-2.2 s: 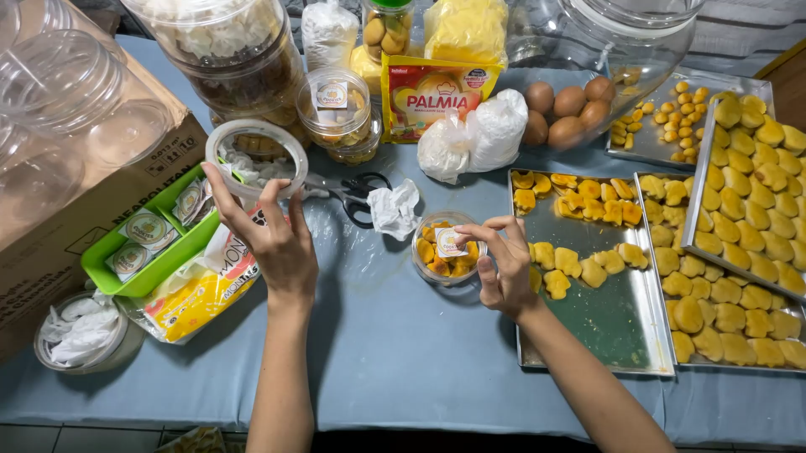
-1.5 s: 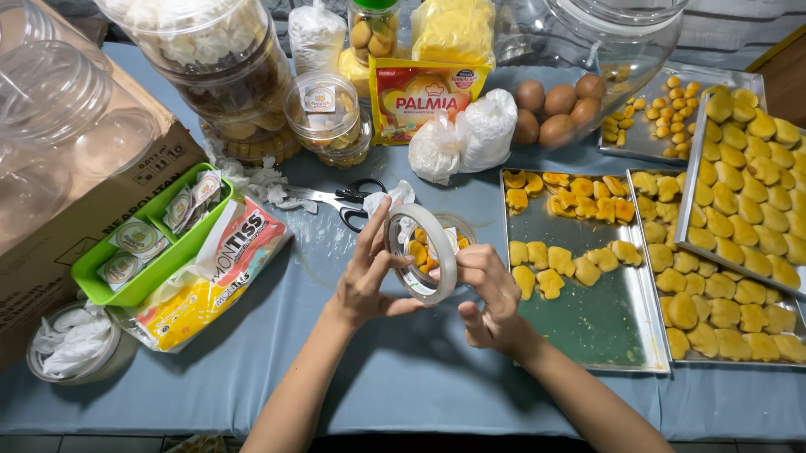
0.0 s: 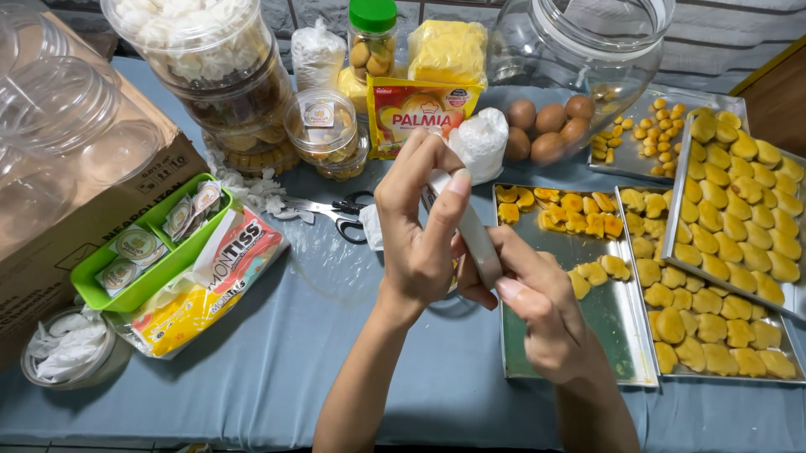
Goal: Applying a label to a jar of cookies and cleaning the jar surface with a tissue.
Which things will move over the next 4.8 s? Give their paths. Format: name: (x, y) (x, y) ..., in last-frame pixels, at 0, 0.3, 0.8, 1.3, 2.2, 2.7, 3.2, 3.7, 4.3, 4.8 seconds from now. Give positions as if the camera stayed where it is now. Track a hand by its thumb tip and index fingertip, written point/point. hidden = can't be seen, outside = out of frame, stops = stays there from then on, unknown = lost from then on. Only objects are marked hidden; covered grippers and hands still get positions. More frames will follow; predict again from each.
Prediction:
roll of clear tape: (463, 229) (464, 216) (413, 236) (414, 235) (414, 233) (407, 239) (415, 237) stops
left hand: (459, 174)/(445, 200) (446, 166)/(442, 197) (379, 187)/(395, 218) (371, 223)/(405, 210) (400, 247)/(392, 193) (385, 243)/(404, 235) (386, 239)/(402, 233) (391, 240)/(406, 232) (387, 238)/(404, 230) (389, 234)/(406, 225)
right hand: (505, 283)/(483, 284) (493, 258)/(448, 254) (439, 260)/(391, 248) (445, 250)/(392, 254) (447, 255)/(396, 251) (436, 255)/(383, 249) (450, 252)/(398, 244) (455, 245)/(402, 242) (453, 259)/(402, 234) (456, 247)/(408, 235)

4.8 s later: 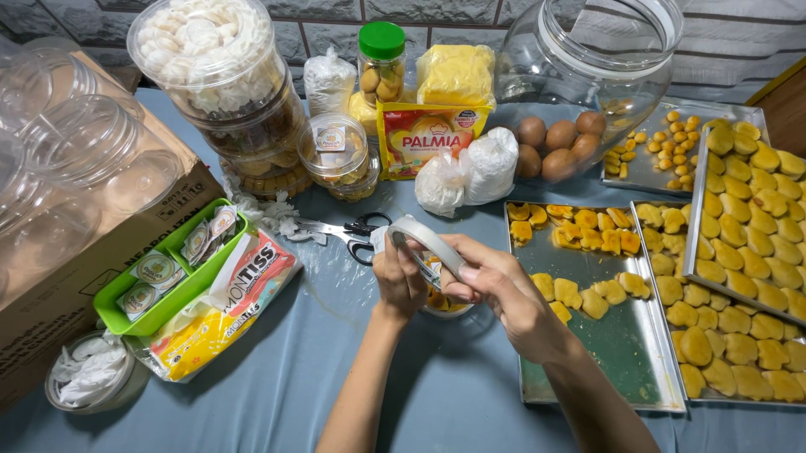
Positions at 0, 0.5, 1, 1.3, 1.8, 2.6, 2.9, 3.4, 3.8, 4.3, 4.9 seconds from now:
right hand: (467, 271)/(418, 258) (469, 266)/(423, 260) (458, 272)/(412, 264) (454, 286)/(408, 272) (456, 289)/(409, 271) (465, 288)/(410, 267) (468, 295)/(410, 274) (469, 291)/(411, 275) (469, 287)/(410, 273) (466, 299)/(412, 273) (463, 284)/(413, 271)

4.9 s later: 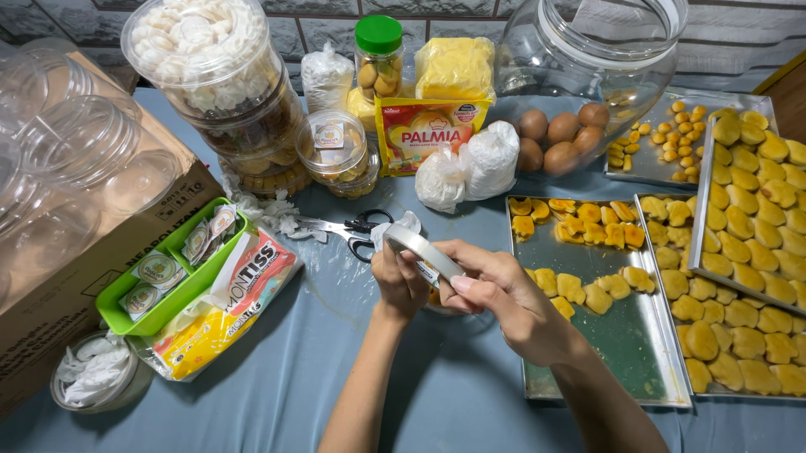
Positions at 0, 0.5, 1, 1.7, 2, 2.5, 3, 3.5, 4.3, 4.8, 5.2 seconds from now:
roll of clear tape: (424, 258) (425, 258) (427, 260) (427, 257) (427, 258) (428, 256) (437, 260) (427, 240) (490, 288) (490, 284) (482, 293)
left hand: (395, 258)/(412, 255) (399, 258)/(413, 254) (399, 263)/(413, 256) (395, 261)/(412, 255) (396, 262)/(413, 253) (399, 260)/(417, 255) (410, 250)/(431, 249) (407, 232)/(421, 257) (476, 280)/(472, 220) (521, 335)/(485, 234) (506, 325)/(486, 252)
right hand: (461, 282)/(411, 269) (462, 285)/(408, 270) (464, 285)/(406, 266) (463, 282)/(410, 265) (459, 297)/(407, 265) (457, 285)/(409, 248) (457, 269)/(462, 245) (448, 271)/(451, 269) (500, 229)/(505, 227) (475, 258)/(472, 251) (478, 264)/(472, 259)

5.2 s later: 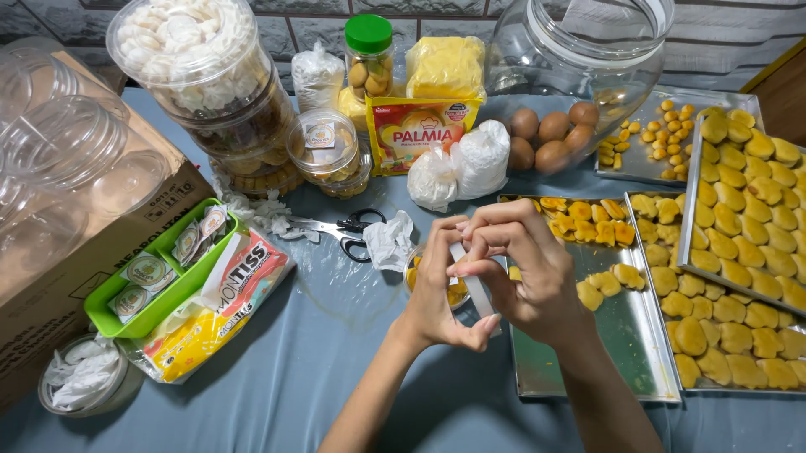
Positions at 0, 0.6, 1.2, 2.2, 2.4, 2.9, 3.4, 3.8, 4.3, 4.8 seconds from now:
roll of clear tape: (475, 288) (474, 295) (461, 301) (326, 274) (326, 274) (324, 275) (361, 317) (360, 327) (348, 300) (348, 291)
black-handled scissors: (335, 228) (335, 228) (335, 228) (333, 228) (339, 229) (359, 174) (458, 306) (437, 315) (472, 329) (427, 344)
cut strip of clear tape: hidden hidden hidden hidden hidden hidden hidden hidden (358, 234) (373, 240)
left hand: (499, 321)/(480, 248) (495, 317)/(498, 258) (489, 323)/(504, 263) (340, 285)/(304, 251) (340, 289)/(301, 255) (335, 290)/(296, 260) (374, 308)/(391, 259) (378, 318)/(399, 272) (366, 302)/(363, 241) (371, 305)/(372, 265)
right hand: (471, 258)/(465, 254) (483, 221)/(488, 223) (474, 234)/(480, 217) (367, 244)/(371, 223) (358, 247)/(377, 225) (383, 216)/(397, 162) (476, 357)/(490, 306) (462, 348)/(473, 327) (486, 369)/(498, 345) (405, 303)/(404, 289)

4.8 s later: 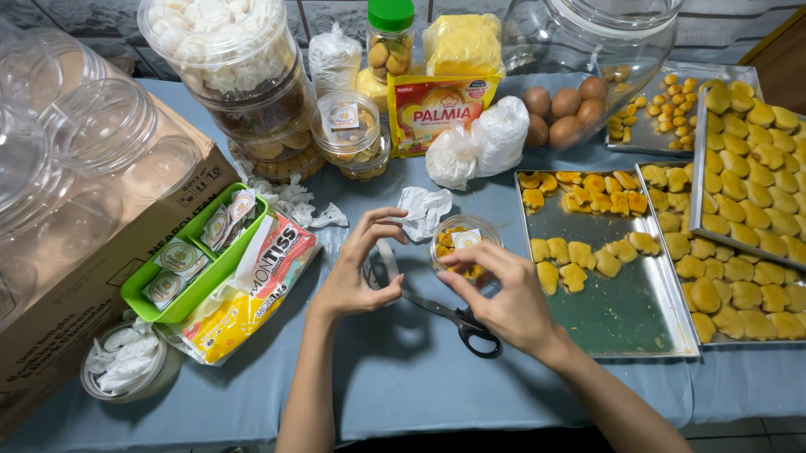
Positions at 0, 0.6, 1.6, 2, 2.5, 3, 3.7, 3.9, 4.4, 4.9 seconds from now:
roll of clear tape: (383, 268) (393, 271) (384, 251) stops
cut strip of clear tape: (405, 216) (417, 229) (455, 253) (464, 241) stops
left hand: (406, 280)/(407, 240) (415, 288)/(413, 265) (474, 279)/(443, 255) (440, 252)/(421, 229) (445, 250)/(420, 216) (445, 243)/(430, 211) (446, 247)/(434, 214) (446, 247)/(435, 216) (443, 248)/(434, 216) (430, 244)/(425, 213)
right hand: (442, 275)/(440, 261) (423, 229)/(420, 204) (462, 255)/(487, 221) (481, 240)/(494, 216) (492, 232)/(506, 197) (491, 236)/(509, 193) (488, 240)/(508, 198) (487, 240)/(506, 198) (487, 240)/(508, 198) (503, 228)/(515, 196)

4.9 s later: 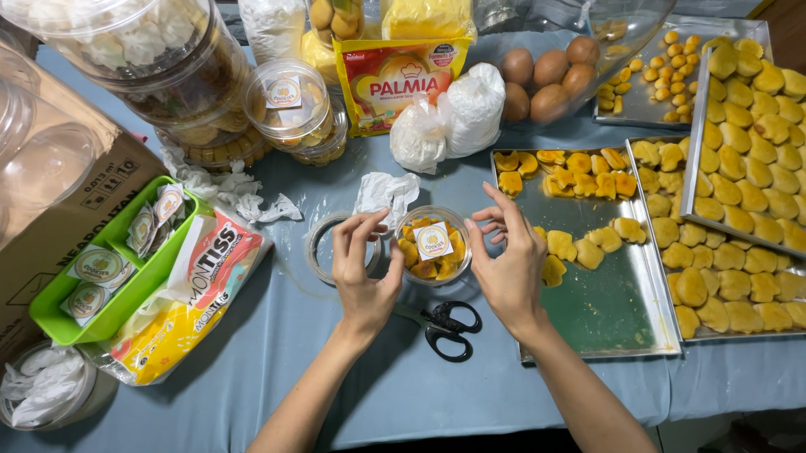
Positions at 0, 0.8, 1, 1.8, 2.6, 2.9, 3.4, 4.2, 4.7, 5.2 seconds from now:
left hand: (392, 242)/(382, 209) (383, 275)/(404, 254) (383, 274)/(404, 251) (384, 273)/(397, 266) (381, 266)/(397, 257) (387, 262)/(398, 247) (449, 286)/(414, 221) (447, 288)/(418, 250) (445, 289)/(405, 258) (445, 288)/(413, 256)
right hand: (473, 223)/(486, 187) (464, 236)/(423, 244) (450, 242)/(416, 257) (440, 246)/(416, 260) (457, 232)/(434, 251) (485, 207)/(461, 207) (429, 242)/(434, 209) (431, 242)/(440, 209) (447, 235)/(441, 206) (436, 244)/(441, 212)

